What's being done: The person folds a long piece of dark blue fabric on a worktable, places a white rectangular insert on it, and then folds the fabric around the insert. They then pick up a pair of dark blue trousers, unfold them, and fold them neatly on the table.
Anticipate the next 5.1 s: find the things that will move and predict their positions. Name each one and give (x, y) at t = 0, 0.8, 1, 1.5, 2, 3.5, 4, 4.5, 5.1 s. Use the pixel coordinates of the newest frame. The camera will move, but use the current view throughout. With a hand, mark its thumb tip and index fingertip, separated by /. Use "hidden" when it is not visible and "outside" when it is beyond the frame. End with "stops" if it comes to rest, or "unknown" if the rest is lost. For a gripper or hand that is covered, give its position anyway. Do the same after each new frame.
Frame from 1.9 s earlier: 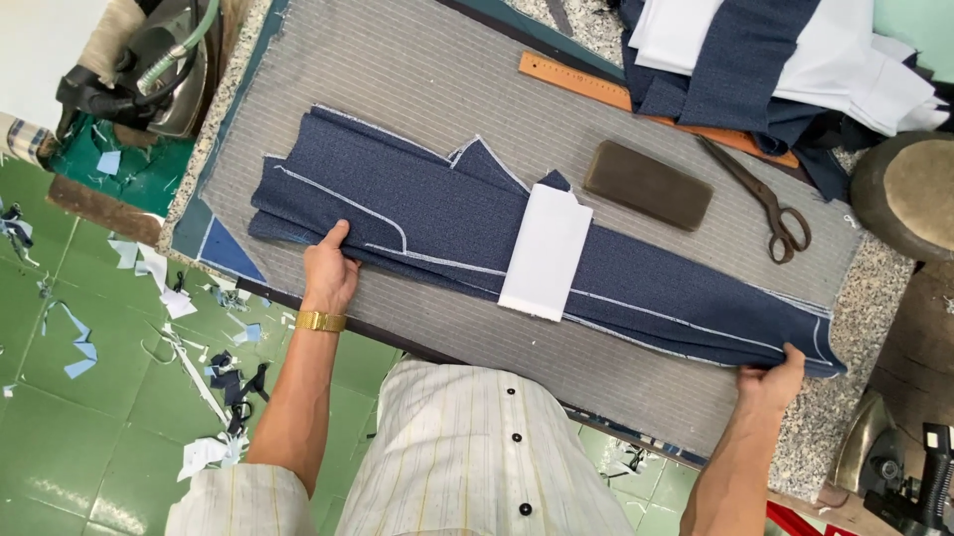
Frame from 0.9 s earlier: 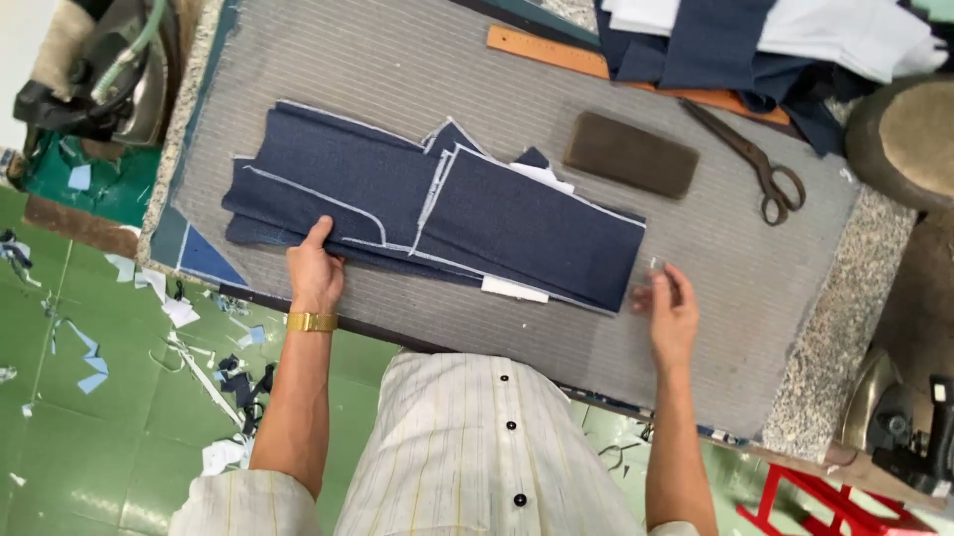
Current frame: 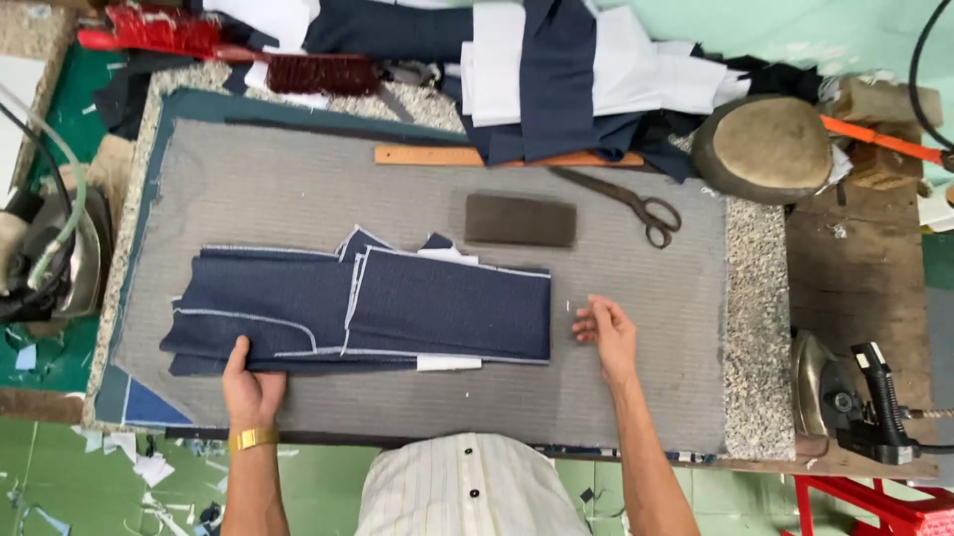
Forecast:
wide navy fabric piece: (558, 82) (554, 85) (560, 76) (576, 113) (576, 108) (628, 95) (628, 295) (625, 301) (643, 307)
left hand: (247, 328)/(249, 313) (247, 336)/(246, 323) (247, 334)/(246, 321) (247, 335)/(246, 320) (245, 334)/(242, 319) (266, 368)/(283, 371) (343, 346)/(351, 353) (559, 237)/(559, 218) (603, 231)/(604, 227)
right hand: (596, 300)/(587, 296) (575, 138)/(580, 134) (599, 103)/(604, 95) (615, 173)/(618, 184) (574, 145)/(590, 165) (863, 31)/outside (728, 349)/(720, 338) (730, 409)/(719, 426) (776, 388)/(771, 412)

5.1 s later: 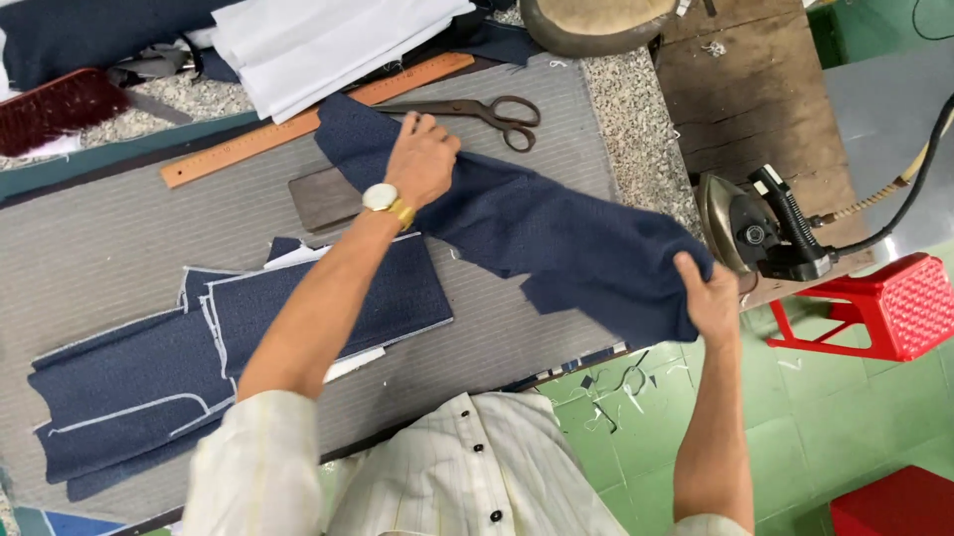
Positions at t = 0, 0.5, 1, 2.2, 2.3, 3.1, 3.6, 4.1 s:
wide navy fabric piece: (522, 223) (442, 277) (398, 308) (328, 363) (274, 343) (250, 336) (210, 340) (210, 340)
narrow navy fabric offcut: hidden hidden (573, 271) (578, 180) (578, 180) (578, 180) (585, 170) (577, 178)
left hand: (450, 159)/(450, 153) (307, 265)/(306, 263) (274, 340)/(268, 333) (162, 472)/(160, 443) (99, 465)/(88, 437) (140, 456)/(132, 420) (204, 424)/(196, 407) (316, 411)/(323, 403)
right hand: (674, 252)/(677, 278) (614, 240)/(632, 196) (587, 224)/(587, 236) (481, 232)/(465, 224) (464, 217)/(441, 212) (560, 231)/(585, 214) (616, 217)/(619, 217) (613, 197)/(614, 202)

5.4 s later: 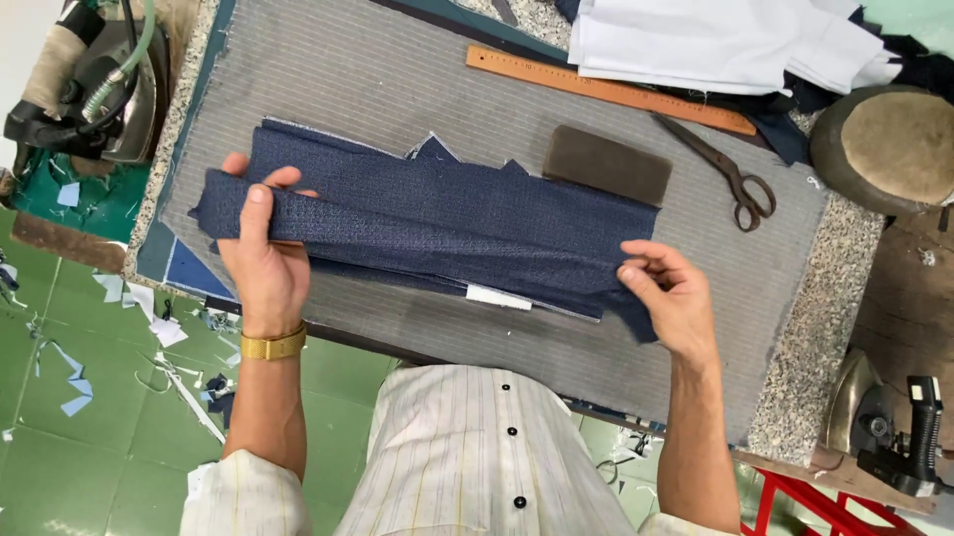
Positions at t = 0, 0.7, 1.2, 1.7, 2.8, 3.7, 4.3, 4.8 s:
navy trouser panels with white-stitched edges: (432, 150) (432, 150) (432, 150) (423, 222) (483, 225) (510, 229) (556, 240) (555, 240)
white rectangular fabric insert: (498, 298) (498, 298) (498, 298) (498, 298) (498, 298) (498, 298) (530, 307) (525, 305)
wide navy fabric piece: (447, 194) (447, 194) (447, 194) (444, 194) (558, 211) (621, 230) (637, 238) (614, 229)
narrow navy fabric offcut: (432, 238) (435, 236) (420, 229) (431, 230) (531, 244) hidden hidden hidden
left hand: (263, 189)/(242, 162) (298, 233)/(279, 228) (240, 253)/(215, 266) (257, 217)/(231, 235) (440, 243)/(440, 225) (437, 245)/(416, 227) (545, 281)/(538, 253) (530, 271)/(500, 241)
right hand: (618, 274)/(624, 245) (566, 205)/(581, 175) (656, 256)/(670, 242) (637, 301)/(648, 288) (618, 296)/(636, 282) (597, 281)/(609, 271) (607, 285)/(612, 276) (591, 273)/(600, 266)

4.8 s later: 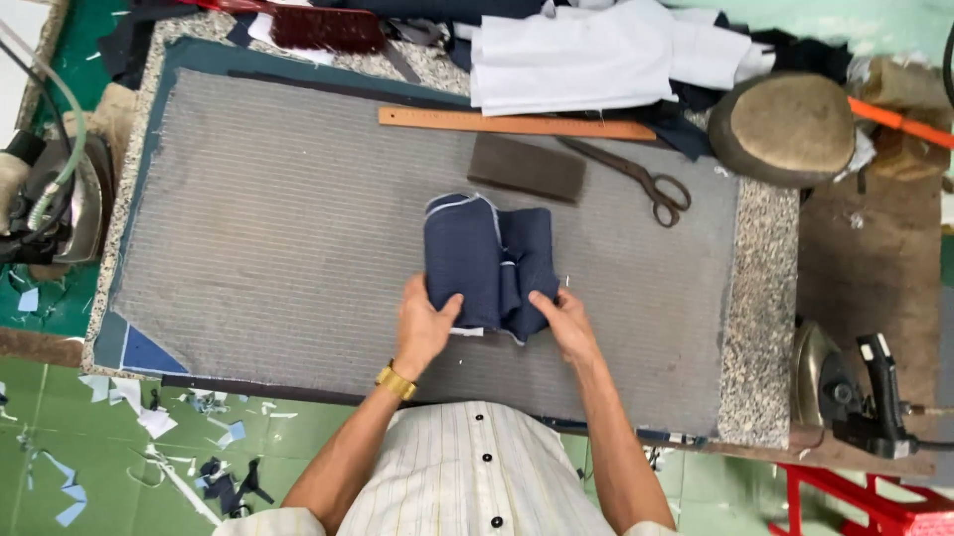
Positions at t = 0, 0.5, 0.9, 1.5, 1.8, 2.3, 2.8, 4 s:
navy trouser panels with white-stitched edges: (484, 265) (518, 298) (513, 305) (628, 116) (626, 39) (615, 48) stops
navy trouser panels with chalk marks: (455, 7) (455, 7) (455, 7) (455, 7) (455, 7) (455, 7) outside (506, 272)
left hand: (463, 297)/(432, 274) (534, 381)/(545, 345) (423, 238)/(413, 218) (402, 233)/(393, 214) (400, 231)/(393, 212) (402, 232)/(394, 211) (397, 224)/(389, 206) (406, 233)/(398, 212)
right hand: (524, 290)/(537, 282) (550, 323)/(523, 324) (545, 319)/(528, 315) (627, 124)/(611, 127) (609, 50)/(595, 68) (543, 71)/(565, 56) (466, 29)/outside (522, 310)/(547, 293)

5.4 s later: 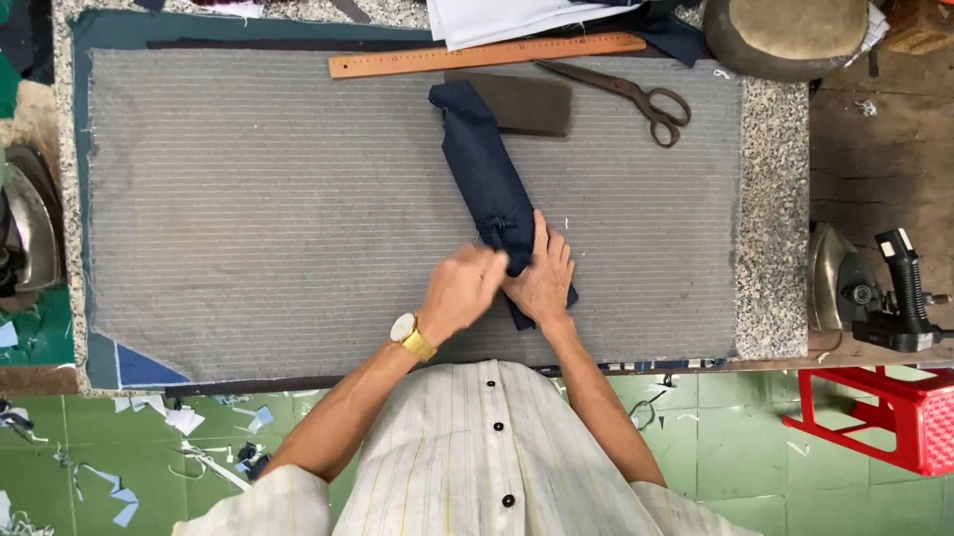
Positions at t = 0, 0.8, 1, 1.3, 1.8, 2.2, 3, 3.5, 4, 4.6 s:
navy trouser panels with chalk marks: (496, 194) (525, 278) (552, 276) (496, 240) (442, 248) (435, 241) (496, 237) (471, 229) (476, 231) (413, 229)
navy fabric tie strip: (504, 238) (438, 155) outside (246, 30) stops
dark rectangular weight block: (522, 104) (522, 104) (522, 104) (522, 104) (506, 104) (505, 60) stops
wooden ruler: (486, 55) (486, 55) (486, 55) (486, 55) (486, 55) (417, 12) stops
left hand: (503, 259)/(489, 278) (393, 128)/(396, 138) outside/(238, 1) (387, 146)/(408, 156) (422, 237)/(408, 223) (425, 243)/(408, 227) (461, 240)/(448, 215) (487, 259)/(452, 241) (385, 271)/(380, 252) (397, 256)/(372, 240)
right hand: (504, 272)/(542, 209) (537, 332)/(558, 270) (568, 335)/(576, 286) (530, 297)/(501, 282) (499, 169)/(495, 135) (490, 129)/(500, 99) (539, 274)/(556, 237) (523, 282)/(548, 268) (533, 283)/(544, 286) (473, 268)/(489, 236)

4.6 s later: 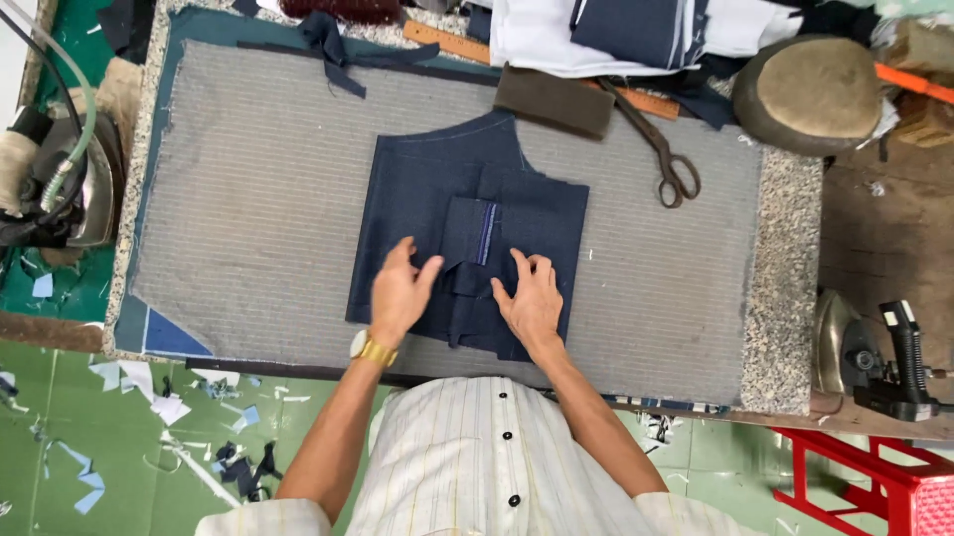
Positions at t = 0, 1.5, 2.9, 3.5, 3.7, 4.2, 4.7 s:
navy trouser panels with chalk marks: (462, 231) (518, 235) stops
small navy fabric pieces with zipper: (471, 253) (554, 267) (408, 49) stops
rectangular navy fabric piece: hidden (516, 198) (516, 198) (510, 249) (490, 232) (467, 243) (472, 246)
left hand: (432, 260)/(410, 242) (535, 284)/(530, 259) (371, 109)/(350, 103) (463, 257)/(456, 251) (439, 229)/(440, 238) (395, 229)/(386, 218) (499, 283)/(487, 257)
right hand: (499, 282)/(517, 255) (594, 288)/(591, 279) (589, 306)/(581, 298) (531, 288)/(541, 273) (463, 278)/(469, 254) (578, 283)/(575, 267) (528, 263)/(533, 258)

